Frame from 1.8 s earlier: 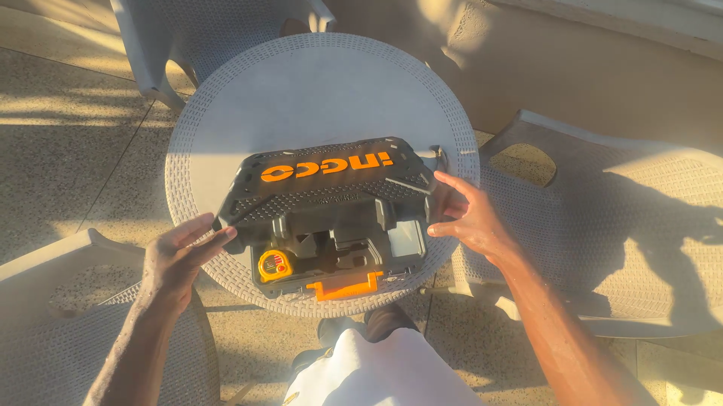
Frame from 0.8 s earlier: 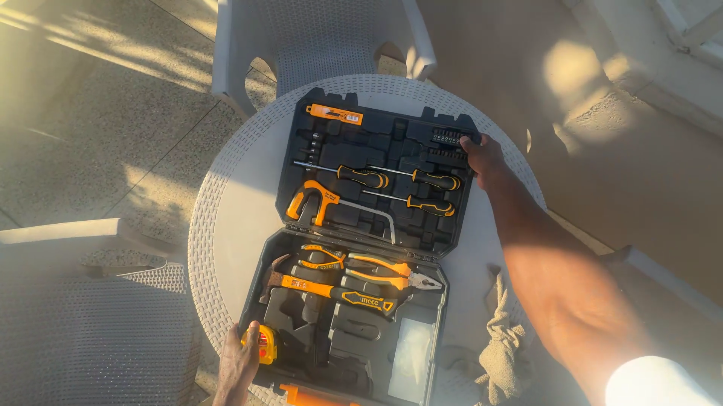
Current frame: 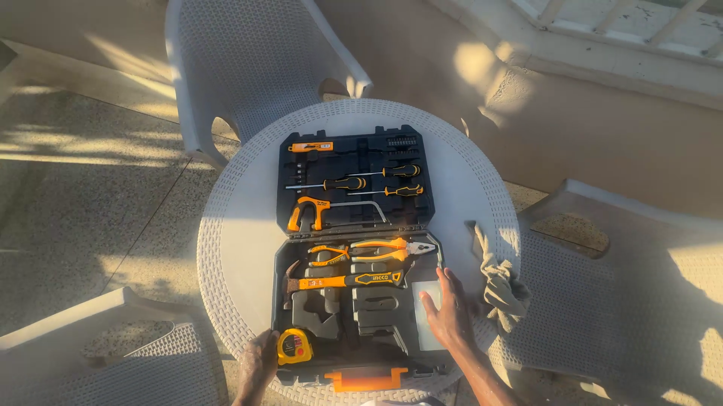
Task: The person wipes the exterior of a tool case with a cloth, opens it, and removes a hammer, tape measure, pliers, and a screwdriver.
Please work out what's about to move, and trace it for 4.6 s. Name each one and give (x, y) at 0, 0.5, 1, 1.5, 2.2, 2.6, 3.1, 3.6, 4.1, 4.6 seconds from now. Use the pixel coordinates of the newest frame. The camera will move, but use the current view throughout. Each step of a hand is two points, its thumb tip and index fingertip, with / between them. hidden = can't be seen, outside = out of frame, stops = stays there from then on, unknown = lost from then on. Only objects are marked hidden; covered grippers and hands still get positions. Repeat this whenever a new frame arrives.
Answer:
black and orange tool case: (358, 242) (349, 257) stops
left hand: (273, 332)/(276, 338) (284, 384)/(288, 337) (289, 370)/(310, 336) (295, 373)/(297, 331) (300, 382)/(291, 336) (299, 386)/(291, 337) (301, 389)/(295, 328) (297, 386)/(289, 338) stops
right hand: (423, 293)/(440, 268) (409, 365)/(425, 333) (401, 388)/(416, 333) (409, 386)/(427, 335) (413, 378)/(427, 332) (402, 386)/(427, 335) (404, 386)/(427, 336) (413, 376)/(429, 331) (409, 379)/(428, 332) (406, 378)/(427, 331)

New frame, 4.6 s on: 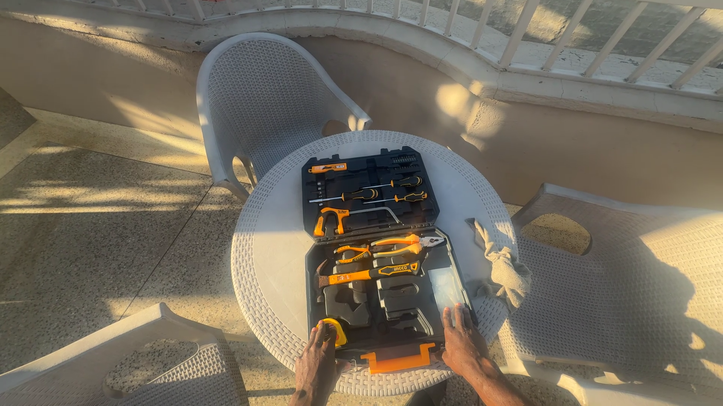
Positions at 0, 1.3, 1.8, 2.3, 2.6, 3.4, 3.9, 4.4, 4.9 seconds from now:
yellow tape measure: (333, 332) (333, 332) (333, 332) (333, 332) (333, 332) (327, 336) (273, 314) (278, 310) (276, 308)
left hand: (346, 369)/(333, 327) (336, 373)/(323, 324) (334, 379)/(319, 320) (324, 366)/(316, 338) (337, 383)/(320, 332) (326, 344)/(318, 321) (272, 319)/(262, 317) (286, 316)/(267, 313) (328, 303)/(332, 277)
right hand: (439, 355)/(451, 309) (433, 361)/(447, 313) (440, 355)/(444, 327) (451, 353)/(446, 338) (439, 341)/(440, 315) (435, 357)/(445, 311) (432, 353)/(444, 309) stops

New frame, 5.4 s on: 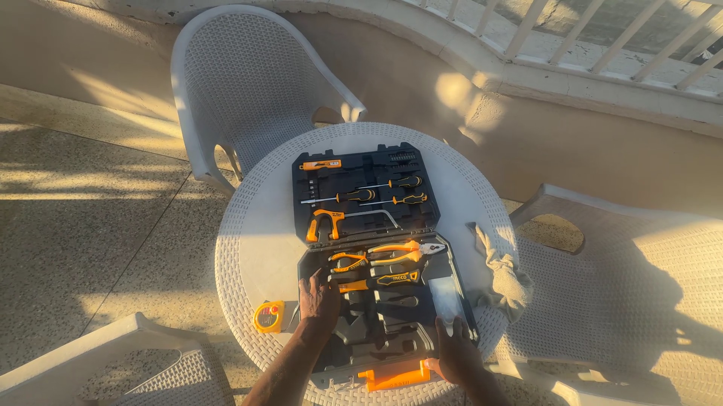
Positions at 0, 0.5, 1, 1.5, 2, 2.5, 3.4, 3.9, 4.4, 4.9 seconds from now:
claw hammer with orange and black handle: (365, 284) (365, 284) (365, 284) (365, 284) (365, 284) (365, 284) (367, 292) (359, 317) (356, 334) (319, 305)
left hand: (334, 296)/(331, 286) (349, 352)/(354, 318) (348, 348)/(355, 321) (346, 348)/(355, 322) (326, 338)/(299, 294) (311, 353)/(303, 316) (335, 389)/(306, 309) (336, 385)/(307, 309) (333, 353)/(316, 331) (334, 315)/(343, 316)
right hand: (426, 364)/(441, 315) (427, 324)/(440, 299) (408, 290)/(419, 266) (407, 294)/(418, 270) (409, 294)/(419, 270) (408, 296)/(416, 271) (406, 305)/(412, 285) (386, 356)/(398, 342) (370, 379)/(375, 361) (333, 359)/(345, 333)

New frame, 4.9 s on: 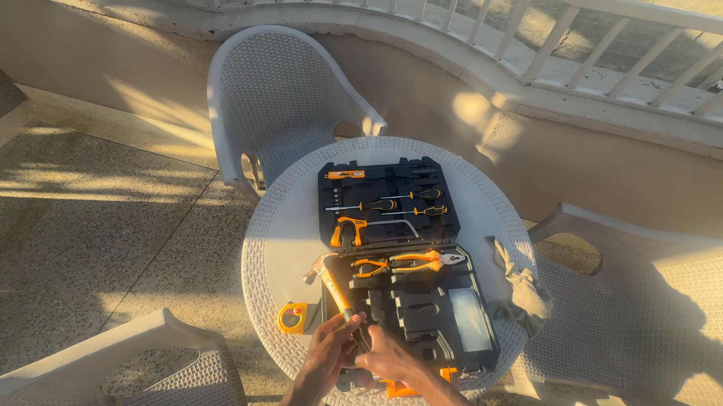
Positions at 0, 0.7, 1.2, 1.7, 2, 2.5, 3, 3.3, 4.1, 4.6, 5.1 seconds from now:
claw hammer with orange and black handle: (343, 304) (282, 258) (282, 256) (275, 252) (274, 249) (284, 252) stops
orange long-nose pliers: (377, 266) (377, 266) (377, 266) (377, 266) (377, 266) (377, 266) (373, 262) (374, 261) (388, 313) (346, 307) (370, 326)
left hand: (357, 315)/(364, 318) (289, 258)/(289, 261) (291, 261)/(289, 265) (282, 259)/(272, 258) (284, 256)/(268, 245) (372, 277)/(365, 265) (374, 273)/(365, 268) (373, 272)/(365, 267) (377, 315)/(379, 320) (373, 315)/(362, 321) (383, 331)/(380, 310)
right hand: (355, 357)/(364, 335) (388, 346)/(390, 332) (404, 358)/(408, 346) (419, 366)/(422, 354) (426, 362)/(428, 350) (430, 366)/(427, 338) (431, 378)/(426, 353) (431, 381)/(427, 355) (415, 345)/(414, 326) (381, 352)/(366, 333) (386, 374)/(381, 334)

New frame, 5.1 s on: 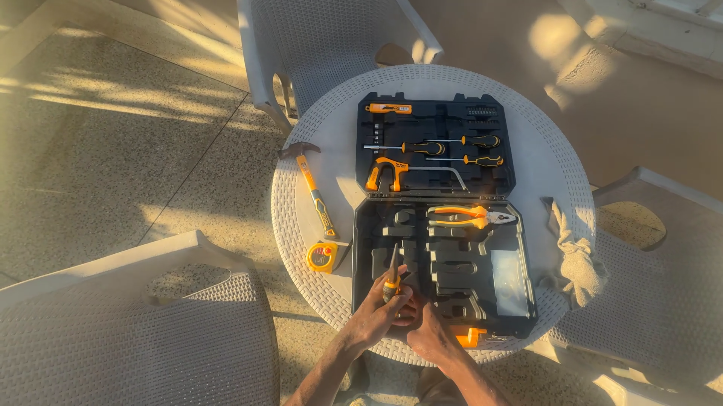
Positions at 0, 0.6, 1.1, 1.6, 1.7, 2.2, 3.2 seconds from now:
orange long-nose pliers: (392, 282) (452, 309) (498, 328) (395, 312) (359, 279) (323, 196) (329, 189)
left hand: (406, 289)/(404, 267) (451, 325)/(450, 320) (491, 330)/(483, 330) (380, 312)/(386, 304) (355, 281)/(354, 277) (332, 215)/(316, 190) (424, 233)/(424, 230)
right hand: (404, 329)/(402, 290) (448, 345)/(448, 320) (486, 362)/(474, 337) (481, 350)/(471, 328) (477, 342)/(475, 321) (464, 349)/(465, 327) (458, 357)/(460, 323)

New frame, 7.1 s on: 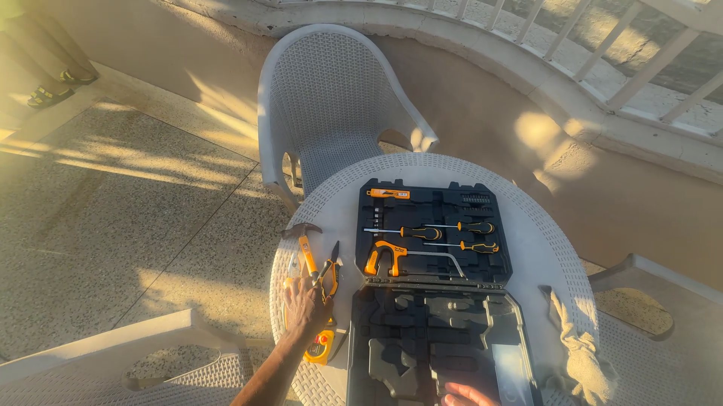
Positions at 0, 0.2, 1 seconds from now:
left hand: (327, 297)/(320, 278) (335, 302)/(330, 297) (443, 366)/(429, 314)

